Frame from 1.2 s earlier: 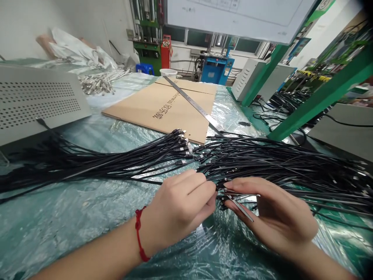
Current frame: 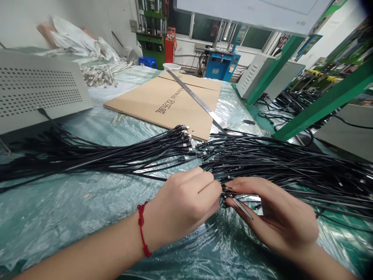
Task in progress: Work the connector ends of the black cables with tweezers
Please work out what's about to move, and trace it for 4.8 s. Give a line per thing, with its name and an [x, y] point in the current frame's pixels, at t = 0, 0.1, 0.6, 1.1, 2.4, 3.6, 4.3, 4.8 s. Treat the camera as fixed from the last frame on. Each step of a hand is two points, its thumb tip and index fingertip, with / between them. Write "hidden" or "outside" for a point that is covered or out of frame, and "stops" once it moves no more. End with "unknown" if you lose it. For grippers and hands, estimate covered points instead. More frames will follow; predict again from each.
small metal tweezers: [239, 202] [239, 203] [240, 202] [244, 188] [246, 193] [244, 178] [238, 203] [248, 181]
left hand: [217, 190]/[212, 202] [217, 191]/[211, 202] [217, 192]/[211, 202] [218, 192]/[223, 192] [217, 187]/[223, 185] [220, 190]/[227, 186] [216, 189]/[221, 193] [220, 191]/[230, 188]
right hand: [233, 199]/[233, 191] [233, 200]/[232, 192] [233, 200]/[229, 194] [234, 190]/[239, 177] [235, 192]/[242, 182] [234, 182]/[238, 171] [233, 201]/[235, 191] [236, 187]/[241, 175]

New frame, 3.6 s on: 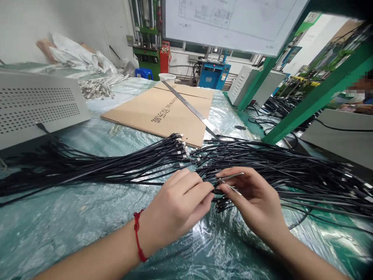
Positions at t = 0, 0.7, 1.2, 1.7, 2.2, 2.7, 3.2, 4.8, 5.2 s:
small metal tweezers: [231, 182] [226, 206] [233, 185] [235, 187] [226, 209] [226, 203] [230, 184] outside [290, 141]
black cable with connectors: [133, 183] [129, 184] [131, 185] [133, 184] [132, 184] [131, 186] [132, 185] [271, 152] hidden
left hand: [210, 195]/[216, 190] [206, 194]/[211, 197] [209, 195]/[218, 192] [206, 195]/[217, 191] [204, 193]/[213, 192] [204, 194]/[210, 196] [209, 195]/[213, 190] [177, 165]/[178, 168] [188, 170]/[191, 171]
right hand: [222, 186]/[225, 176] [222, 205]/[222, 195] [224, 191]/[228, 180] [225, 191]/[228, 179] [224, 205]/[222, 198] [221, 201]/[218, 195] [221, 187]/[222, 177] outside [277, 146]/[285, 144]

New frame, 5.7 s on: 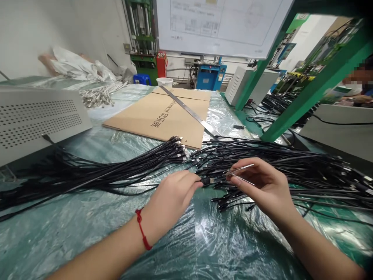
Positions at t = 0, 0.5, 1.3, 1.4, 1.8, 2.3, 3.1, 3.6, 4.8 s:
small metal tweezers: [241, 173] [232, 191] [225, 204] [224, 204] [225, 202] [229, 192] [234, 184] [228, 200] [225, 175]
black cable with connectors: [128, 193] [140, 186] [137, 187] [137, 187] [137, 187] [139, 184] [140, 183] [139, 184] [144, 183]
left hand: [200, 183]/[201, 184] [207, 195]/[211, 194] [205, 196]/[211, 198] [205, 197]/[211, 198] [207, 196]/[211, 199] [207, 199]/[215, 192] [210, 196]/[213, 189] [205, 195]/[210, 193] [205, 197]/[216, 189]
right hand: [230, 178]/[234, 168] [223, 195]/[224, 183] [219, 200]/[219, 193] [219, 200]/[218, 194] [220, 199]/[216, 195] [221, 192]/[222, 182] [223, 188]/[225, 178] [220, 200]/[221, 191] [220, 181]/[220, 177]

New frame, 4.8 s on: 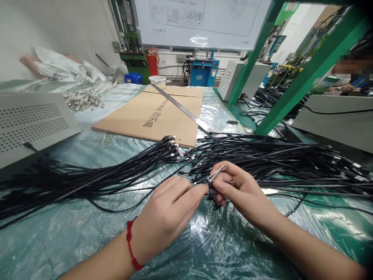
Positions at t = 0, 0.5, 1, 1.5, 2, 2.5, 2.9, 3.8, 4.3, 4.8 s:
small metal tweezers: [216, 173] [220, 203] [217, 203] [222, 184] [225, 182] [228, 173] [246, 151] [294, 129] [228, 179] [227, 196]
black cable with connectors: [131, 188] [126, 192] [123, 195] [125, 195] [123, 193] [126, 192] [145, 174] hidden hidden hidden
black cable with connectors: hidden hidden hidden hidden hidden hidden hidden [92, 201] [115, 229] [120, 222]
left hand: [197, 197]/[208, 188] [198, 196]/[205, 192] [197, 197]/[202, 198] [198, 198]/[205, 193] [199, 196]/[204, 187] [197, 193]/[202, 186] [190, 184]/[199, 172] [174, 167]/[177, 169] [196, 191]/[204, 188] [203, 197]/[207, 194]
right hand: [211, 180]/[212, 175] [215, 202]/[213, 194] [212, 202]/[207, 195] [212, 189]/[214, 180] [212, 186]/[216, 176] [218, 178]/[221, 170] [241, 154]/[244, 149] [282, 132]/[291, 123] [222, 193]/[223, 186] [218, 198]/[218, 190]

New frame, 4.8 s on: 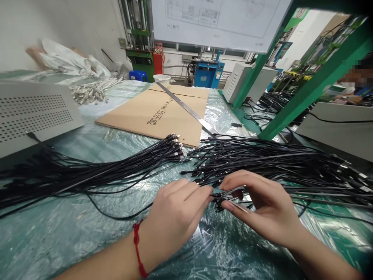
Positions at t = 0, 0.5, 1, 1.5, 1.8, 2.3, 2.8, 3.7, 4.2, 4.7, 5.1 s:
small metal tweezers: [235, 199] [236, 208] [231, 206] [229, 206] [232, 200] [235, 192] [236, 187] [229, 211] [235, 204] [233, 197] [257, 155]
black cable with connectors: [125, 219] [130, 207] [130, 206] [132, 206] [133, 204] [134, 206] [133, 207] [130, 213] [132, 214] [126, 219] [142, 188]
left hand: [209, 198]/[213, 195] [207, 201]/[212, 201] [208, 201]/[209, 209] [208, 202]/[211, 207] [205, 204]/[216, 199] [206, 203]/[221, 197] [207, 204]/[221, 200] [209, 201]/[214, 196] [207, 202]/[215, 198] [207, 198]/[213, 196] [188, 169]/[191, 174]
right hand: [225, 201]/[226, 192] [224, 206]/[225, 198] [221, 205]/[220, 199] [221, 205]/[217, 200] [223, 200]/[223, 193] [223, 195]/[226, 186] [223, 193]/[223, 183] [222, 207]/[222, 201] [220, 200]/[223, 194] [221, 195]/[223, 188] [247, 159]/[249, 155]

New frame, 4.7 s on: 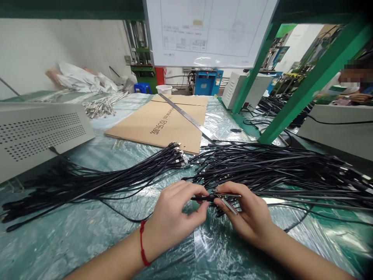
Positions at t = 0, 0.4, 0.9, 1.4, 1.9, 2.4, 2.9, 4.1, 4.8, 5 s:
small metal tweezers: [227, 200] [249, 160] [363, 147] [366, 135] [234, 208] [228, 210] [226, 210] [232, 197] stops
black cable with connectors: [133, 220] [147, 193] [263, 148] hidden hidden hidden hidden hidden hidden hidden
black cable with connectors: hidden hidden hidden [116, 198] [140, 198] [141, 198] [140, 198] [137, 195] stops
left hand: [204, 201]/[209, 199] [187, 175]/[190, 180] [178, 173]/[181, 176] [192, 183]/[197, 180] [204, 203]/[210, 202] [204, 205]/[208, 206] [205, 205]/[207, 210] [203, 198]/[211, 192] [202, 197]/[208, 199] [204, 197]/[208, 196]
right hand: [217, 199]/[218, 192] [240, 165]/[243, 160] [348, 123]/[362, 152] [328, 135]/[342, 135] [223, 209]/[220, 198] [218, 209]/[216, 200] [217, 209]/[213, 203] [220, 196]/[222, 186] [219, 194]/[222, 184] [222, 195]/[224, 187]

